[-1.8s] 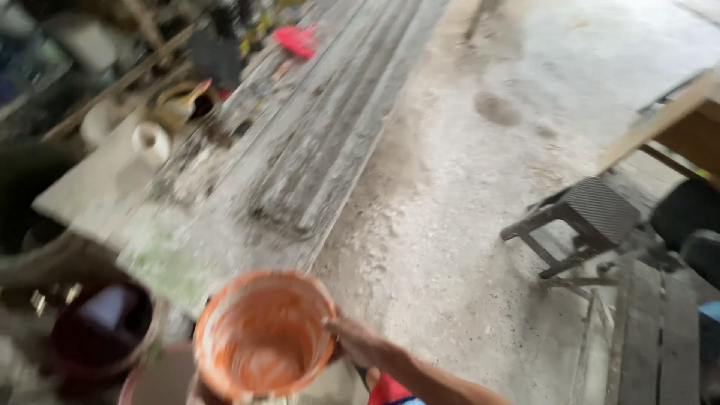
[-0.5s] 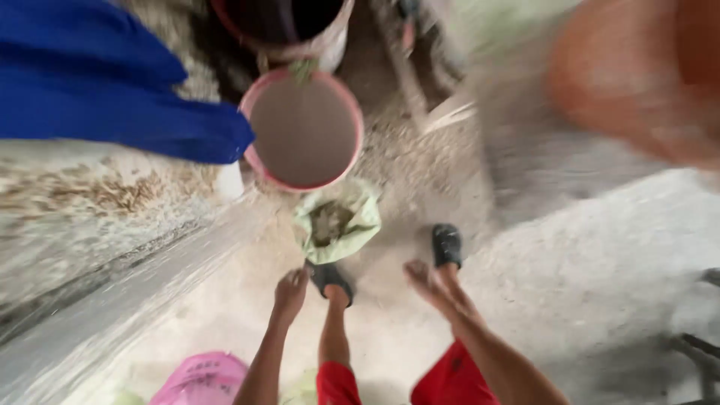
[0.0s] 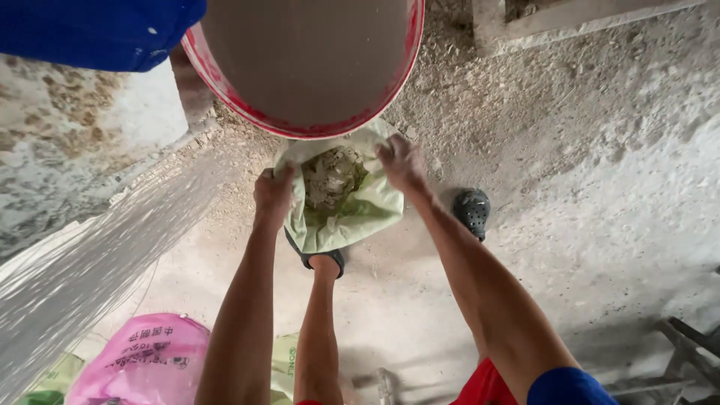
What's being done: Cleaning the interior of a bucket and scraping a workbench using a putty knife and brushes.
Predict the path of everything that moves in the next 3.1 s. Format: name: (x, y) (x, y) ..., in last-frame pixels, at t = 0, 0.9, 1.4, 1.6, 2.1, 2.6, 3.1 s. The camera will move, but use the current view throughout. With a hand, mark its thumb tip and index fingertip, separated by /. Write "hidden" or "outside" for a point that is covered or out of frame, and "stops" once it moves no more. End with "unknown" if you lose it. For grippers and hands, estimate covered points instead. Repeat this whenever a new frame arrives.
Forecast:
pale green sack of debris: (341, 189) (336, 188) (328, 193) (325, 190) (330, 177) (327, 176) (318, 151)
left hand: (292, 165)/(287, 180) (283, 183)/(279, 193) (289, 188)/(285, 199) (284, 191)/(284, 201) (313, 202)/(285, 202) (285, 200)/(268, 194) (411, 252)/(428, 252)
right hand: (372, 155)/(379, 153) (354, 184)/(355, 179) (335, 127)/(322, 137) (330, 149)/(334, 150) (368, 159)/(402, 152) (392, 186)/(394, 170) (415, 252)/(425, 223)

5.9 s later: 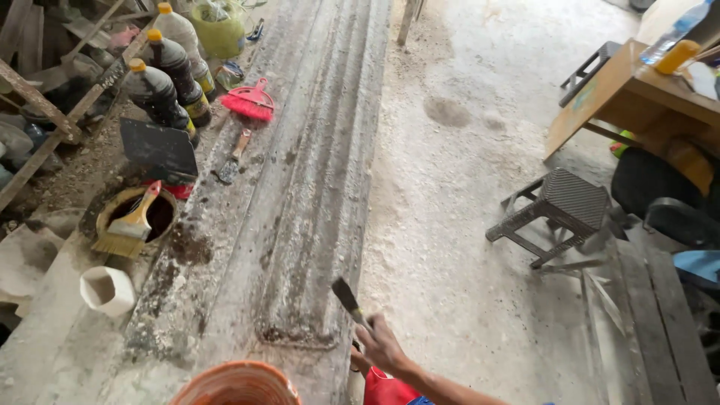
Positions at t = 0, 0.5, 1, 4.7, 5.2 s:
orange plastic bucket: (236, 387) outside outside outside outside
dark-bladed putty knife: (351, 304) (310, 393) outside outside outside
right hand: (356, 329)/(364, 330) outside/(333, 403) outside outside outside

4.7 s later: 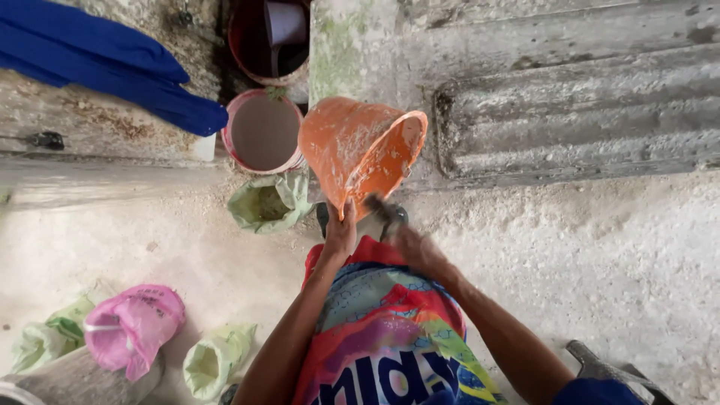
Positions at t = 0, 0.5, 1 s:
orange plastic bucket: (360, 155) (365, 150) (337, 141)
dark-bladed putty knife: (385, 214) (401, 192) (396, 177)
left hand: (347, 201)/(325, 193) (330, 180)/(318, 181) (307, 182)/(324, 189)
right hand: (419, 230)/(405, 226) (400, 219)/(407, 214) (410, 206)/(413, 213)

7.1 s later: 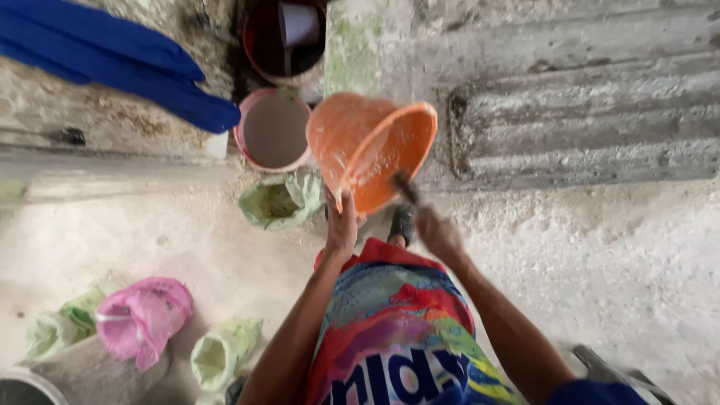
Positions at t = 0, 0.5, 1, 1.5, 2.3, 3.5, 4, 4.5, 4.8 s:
orange plastic bucket: (369, 150) (353, 136) (368, 151) (381, 156) (377, 156) (385, 151) (389, 146) (388, 150) (387, 157)
dark-bladed putty knife: (407, 191) (402, 185) (415, 172) (379, 210) (375, 205) (417, 157) (382, 178) (411, 158) (373, 184)
left hand: (348, 188)/(325, 184) (326, 177)/(331, 186) (342, 185)/(326, 183) (363, 200)/(331, 178) (358, 201)/(327, 184) (364, 196)/(337, 155) (367, 193)/(339, 154) (360, 198)/(335, 164) (359, 191)/(338, 167)
right hand: (413, 221)/(417, 221) (408, 210)/(416, 214) (425, 198)/(422, 185) (398, 219)/(394, 223) (393, 218)/(392, 222) (411, 168)/(411, 144) (393, 182)/(387, 171) (404, 185)/(401, 166) (381, 199)/(380, 184)

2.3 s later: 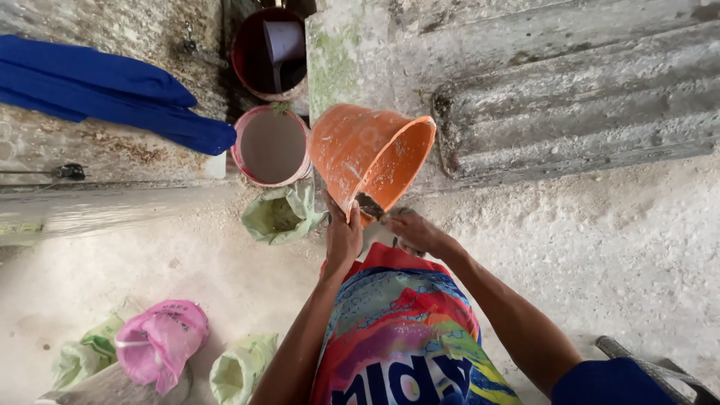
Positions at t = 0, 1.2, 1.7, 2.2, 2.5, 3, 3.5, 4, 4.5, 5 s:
orange plastic bucket: (370, 161) (377, 155) (380, 151) (380, 154) (380, 161) (383, 157) (381, 158) (382, 157) (378, 158) (369, 175)
dark-bladed putty knife: (375, 209) (411, 158) (378, 182) (405, 160) (370, 188) hidden hidden hidden (352, 187) (360, 219)
left hand: (355, 206)/(323, 192) (360, 201)/(330, 164) (363, 198)/(331, 162) (357, 204)/(330, 172) (355, 197)/(333, 176) (356, 196)/(341, 149) (360, 204)/(345, 157) (359, 197)/(346, 148) (349, 197)/(330, 166) (345, 211)/(320, 184)
right hand: (393, 221)/(393, 224) (406, 169)/(403, 146) (389, 185)/(383, 175) (401, 187)/(396, 168) (378, 203)/(377, 188) (382, 192)/(374, 178) (376, 181)/(365, 189) (373, 198)/(371, 183) (354, 184)/(362, 200) (358, 207)/(356, 209)

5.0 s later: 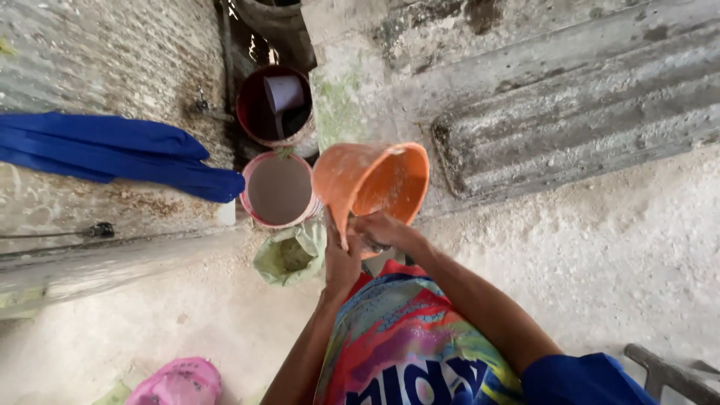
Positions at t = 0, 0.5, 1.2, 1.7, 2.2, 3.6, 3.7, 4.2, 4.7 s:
orange plastic bucket: (370, 191) (370, 180) (367, 181) (369, 175) (375, 172) (375, 180) stops
dark-bladed putty knife: (366, 237) (362, 233) (352, 212) (384, 171) hidden (379, 221) (405, 191) (380, 222) (415, 183)
left hand: (352, 228)/(326, 206) (350, 221)/(322, 199) (351, 225)/(325, 213) (350, 217)/(323, 200) (360, 220)/(333, 207) (361, 225)/(333, 209) (361, 225)/(335, 209) stops
right hand: (361, 226)/(360, 228) (356, 225)/(353, 228) (361, 218)/(358, 230) (390, 195)/(386, 176) (379, 227)/(359, 225) (396, 224)/(396, 233) (408, 215)/(402, 202) (392, 240)/(389, 215) (420, 205)/(421, 198)

